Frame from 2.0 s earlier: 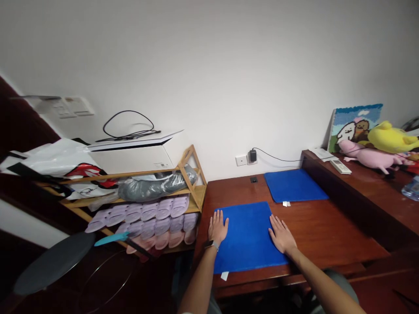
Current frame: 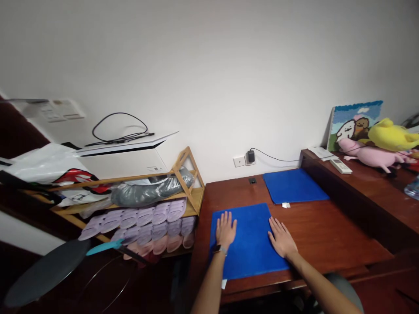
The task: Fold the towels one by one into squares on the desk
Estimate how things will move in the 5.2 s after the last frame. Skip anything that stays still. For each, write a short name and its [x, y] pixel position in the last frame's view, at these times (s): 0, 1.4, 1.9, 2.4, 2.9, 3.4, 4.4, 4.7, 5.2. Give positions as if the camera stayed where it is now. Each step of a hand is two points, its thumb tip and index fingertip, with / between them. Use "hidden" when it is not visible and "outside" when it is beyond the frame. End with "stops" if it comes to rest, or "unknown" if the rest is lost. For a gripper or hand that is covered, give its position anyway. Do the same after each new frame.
left hand: [236, 221]/[231, 213] [240, 214]/[237, 205] [265, 212]/[262, 204] [263, 213]/[263, 204] [225, 214]/[223, 206] [238, 212]/[236, 203] [245, 229]/[242, 216] [222, 245]/[217, 231] [220, 244]/[214, 232]

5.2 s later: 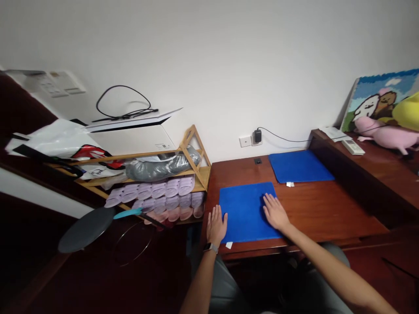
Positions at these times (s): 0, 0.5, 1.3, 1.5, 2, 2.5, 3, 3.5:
folded blue towel: [247, 212] [247, 212] [247, 212] [247, 212] [247, 212] [259, 222] [313, 239] [312, 201]
left hand: [225, 214]/[219, 204] [225, 213]/[219, 204] [241, 206]/[234, 197] [226, 209]/[223, 200] [222, 254]/[224, 241] [221, 242]/[226, 236] [248, 215]/[247, 214] [273, 169]/[269, 168]
right hand: [264, 206]/[263, 196] [270, 212]/[272, 201] unknown

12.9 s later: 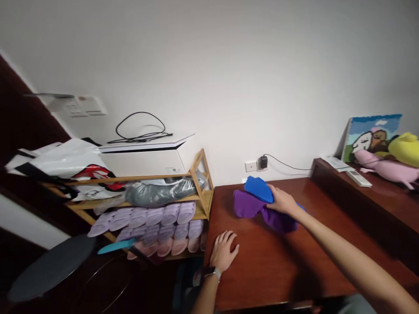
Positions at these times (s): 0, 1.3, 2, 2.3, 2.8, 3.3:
bunch of purple and blue towels: [265, 205] [237, 194] stops
long blue towel: [259, 188] [243, 186] [238, 188] [239, 187] [252, 190] [251, 252]
left hand: [236, 245]/[237, 235] [234, 248]/[236, 236] [233, 252]/[236, 238] [233, 250]/[236, 237] [234, 245]/[236, 235] [240, 254]/[243, 251]
right hand: [267, 205]/[266, 186] [239, 195]/[239, 187] [251, 185]/[251, 181] [250, 179]/[251, 178] [269, 191]/[269, 189] [261, 290]/[258, 265]

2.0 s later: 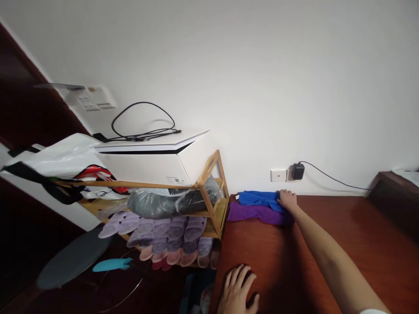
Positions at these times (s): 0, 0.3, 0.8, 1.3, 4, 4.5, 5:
long blue towel: [261, 199] [262, 198] [286, 215] outside outside outside outside
left hand: [252, 296]/[257, 276] [252, 294]/[257, 275] [254, 290]/[258, 274] outside/[268, 308] outside/[160, 301] [229, 255]/[229, 247] outside
right hand: [278, 197]/[278, 191] [277, 190]/[278, 189] [317, 225]/[313, 218] outside unknown

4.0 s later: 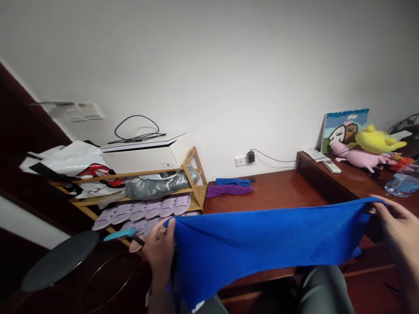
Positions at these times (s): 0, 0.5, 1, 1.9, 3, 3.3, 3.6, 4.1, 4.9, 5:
long blue towel: [268, 242] [266, 233] [263, 236] [267, 240] [263, 228] stops
left hand: [171, 222]/[166, 221] [205, 208]/[205, 206] [211, 263]/[211, 254] [213, 227]/[214, 222] [216, 217]/[214, 209] stops
right hand: [372, 200]/[375, 197] [323, 200]/[325, 195] [303, 241]/[299, 231] [341, 246]/[342, 247] [276, 207]/[277, 200] [297, 203]/[300, 197] [295, 201]/[299, 195] [266, 201]/[266, 193] [303, 204]/[305, 197] [304, 204]/[307, 198]

